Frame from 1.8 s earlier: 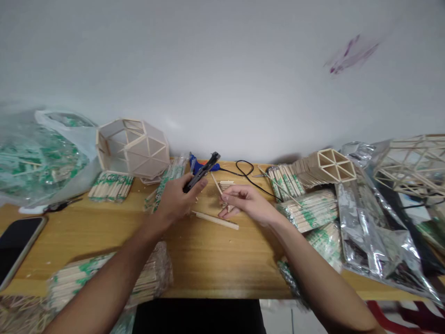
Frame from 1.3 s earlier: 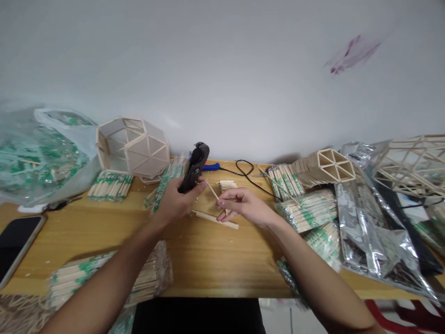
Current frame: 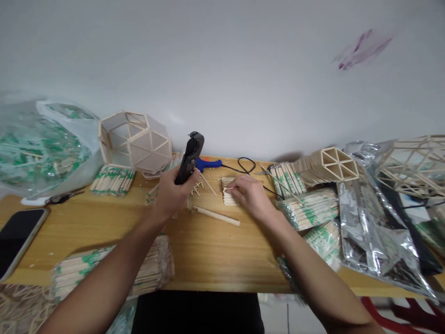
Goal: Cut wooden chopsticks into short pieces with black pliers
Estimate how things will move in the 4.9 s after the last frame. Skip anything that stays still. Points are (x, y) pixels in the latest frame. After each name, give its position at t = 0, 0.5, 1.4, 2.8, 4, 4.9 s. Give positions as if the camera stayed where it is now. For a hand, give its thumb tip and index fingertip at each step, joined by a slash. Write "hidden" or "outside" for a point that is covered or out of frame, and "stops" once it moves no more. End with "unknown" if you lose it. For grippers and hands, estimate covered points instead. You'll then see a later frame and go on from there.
black pliers: (190, 157) (190, 157) (188, 156) (170, 150) (196, 159) (190, 157)
flat wooden measuring guide: (217, 216) (217, 216) (217, 216) (224, 206) (217, 191) (227, 180)
thin wooden chopstick length: (207, 183) (207, 182) (209, 182) (199, 175) (207, 180) (216, 169)
left hand: (198, 171)/(193, 179) (198, 171)/(194, 178) (201, 172)/(199, 176) (189, 165)/(185, 168) (202, 175)/(198, 181) (191, 170)/(184, 178)
right hand: (229, 188)/(227, 192) (229, 188)/(227, 190) (217, 197)/(216, 197) (219, 204)/(213, 194) (216, 197)/(211, 188) (226, 185)/(223, 179)

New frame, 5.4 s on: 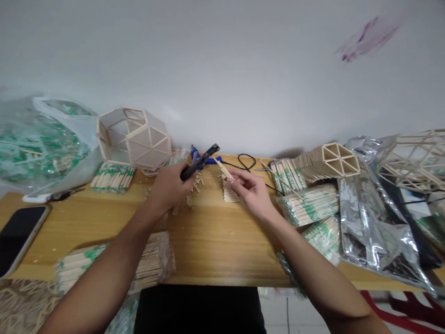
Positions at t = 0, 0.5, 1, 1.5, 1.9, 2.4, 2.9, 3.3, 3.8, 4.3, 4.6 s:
black pliers: (200, 161) (204, 168) (211, 175) (211, 175) (211, 177) (210, 177) (210, 174) (195, 163) (202, 172) (212, 169) (212, 174)
flat wooden measuring guide: (228, 174) (229, 173) (231, 177) (231, 177) (230, 177) (229, 177) (229, 176) (225, 183) (207, 208) (219, 212) (219, 212)
thin wooden chopstick length: (218, 163) (219, 161) (218, 164) (218, 165) (217, 166) (217, 165) (216, 163) (206, 156) (214, 163) (223, 166) (222, 168)
left hand: (195, 173)/(188, 178) (200, 178)/(198, 177) (207, 183)/(213, 167) (207, 184)/(212, 169) (206, 185)/(211, 173) (205, 186)/(211, 179) (204, 182)/(207, 172) (197, 171)/(190, 176) (201, 174)/(194, 186) (208, 178)/(201, 180) (210, 180)/(199, 183)
right hand: (227, 179)/(223, 173) (228, 179)/(224, 171) (228, 179)/(221, 172) (229, 179)/(222, 171) (228, 179)/(221, 173) (228, 180)/(220, 176) (229, 179)/(221, 173) (223, 187)/(217, 183) (206, 210)/(206, 206) (225, 178)/(223, 181) (228, 178)/(224, 187)

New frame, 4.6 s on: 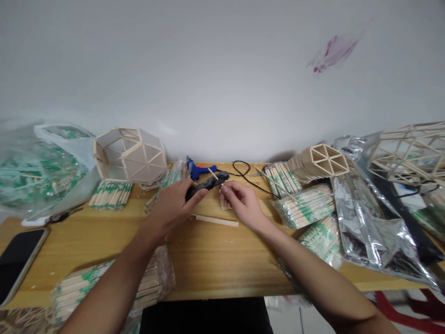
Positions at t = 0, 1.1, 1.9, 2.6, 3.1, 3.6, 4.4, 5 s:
black pliers: (208, 184) (209, 186) (217, 200) (208, 185) (208, 184) (199, 178) (207, 185) (211, 189)
thin wooden chopstick length: (216, 177) (216, 178) (227, 193) (233, 180) (214, 200) (217, 198) (222, 196) (226, 198)
left hand: (206, 189)/(196, 194) (207, 189)/(194, 203) (217, 203)/(201, 209) (207, 188)/(192, 200) (212, 197)/(202, 204) (192, 188)/(187, 193) (198, 194)/(196, 192) (199, 198)/(197, 192)
right hand: (222, 187)/(220, 195) (220, 189)/(224, 203) (225, 189)/(224, 194) (230, 180)/(230, 182) (210, 206)/(212, 207) (215, 204)/(219, 198) (219, 198)/(221, 194) (221, 194)/(222, 190)

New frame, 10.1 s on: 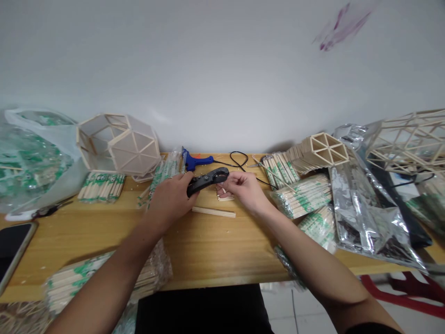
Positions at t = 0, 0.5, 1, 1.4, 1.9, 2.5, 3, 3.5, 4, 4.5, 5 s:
black pliers: (208, 180) (208, 180) (176, 163) (172, 164) (175, 165) (169, 163) (171, 161) (169, 160) (173, 155) (146, 148) (167, 154)
thin wooden chopstick length: (223, 188) (224, 189) (222, 176) stops
long wooden chopstick: hidden hidden (267, 176) (267, 176) (267, 176) (263, 170) (260, 166) (238, 174) (203, 186) (196, 181) (200, 183)
long wooden chopstick: hidden hidden hidden hidden hidden hidden hidden hidden (206, 186) (199, 181) (203, 183)
clear and green chopstick wrapper: hidden hidden (267, 176) (267, 176) (267, 176) (263, 170) (259, 165) (237, 172) (201, 184) (194, 179) (197, 182)
left hand: (196, 188)/(193, 183) (196, 189)/(192, 187) (174, 154)/(193, 172) (166, 154)/(189, 169) (170, 154)/(192, 168) (163, 159)/(184, 165) (164, 158)/(183, 164) (175, 158)/(187, 170) (195, 172)/(191, 175) (177, 162)/(175, 175) (190, 169)/(188, 179)
right hand: (216, 183)/(219, 184) (216, 184)/(219, 185) (227, 176)/(224, 177) (225, 178)/(221, 181) (226, 179)/(220, 180) (247, 168)/(248, 165) (262, 172)/(263, 174) unknown

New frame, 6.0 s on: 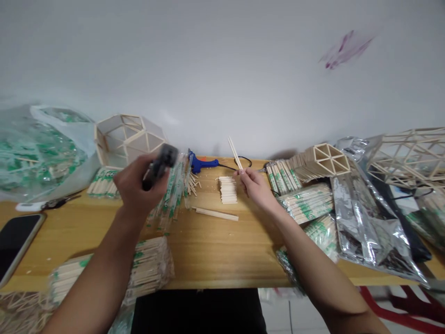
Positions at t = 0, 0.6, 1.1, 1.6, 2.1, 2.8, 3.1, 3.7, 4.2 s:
black pliers: (159, 165) (192, 185) (189, 166) (197, 169) (195, 166) (195, 166) (197, 166) (201, 170) (207, 175)
long wooden chopstick: (237, 159) (236, 159) (242, 158) (231, 171) (232, 171) (252, 178) (255, 172) (228, 171) (228, 177)
long wooden chopstick: (235, 159) (234, 159) (240, 158) (230, 172) (229, 173) (224, 172) (224, 172) (224, 172) hidden
left hand: (170, 171)/(165, 162) (178, 196)/(175, 199) (184, 176)/(178, 180) (187, 179)/(181, 178) (193, 175)/(186, 175) (198, 173)/(190, 175) (200, 174)/(190, 176) (203, 177)/(194, 176) (210, 183)/(200, 182)
right hand: (238, 167)/(235, 175) (236, 168)/(235, 177) (245, 169)/(243, 173) (245, 177)/(242, 177) (244, 178)/(241, 179) (240, 169)/(234, 163) (245, 166)/(236, 157) (231, 175)/(232, 174) (229, 180)/(221, 171)

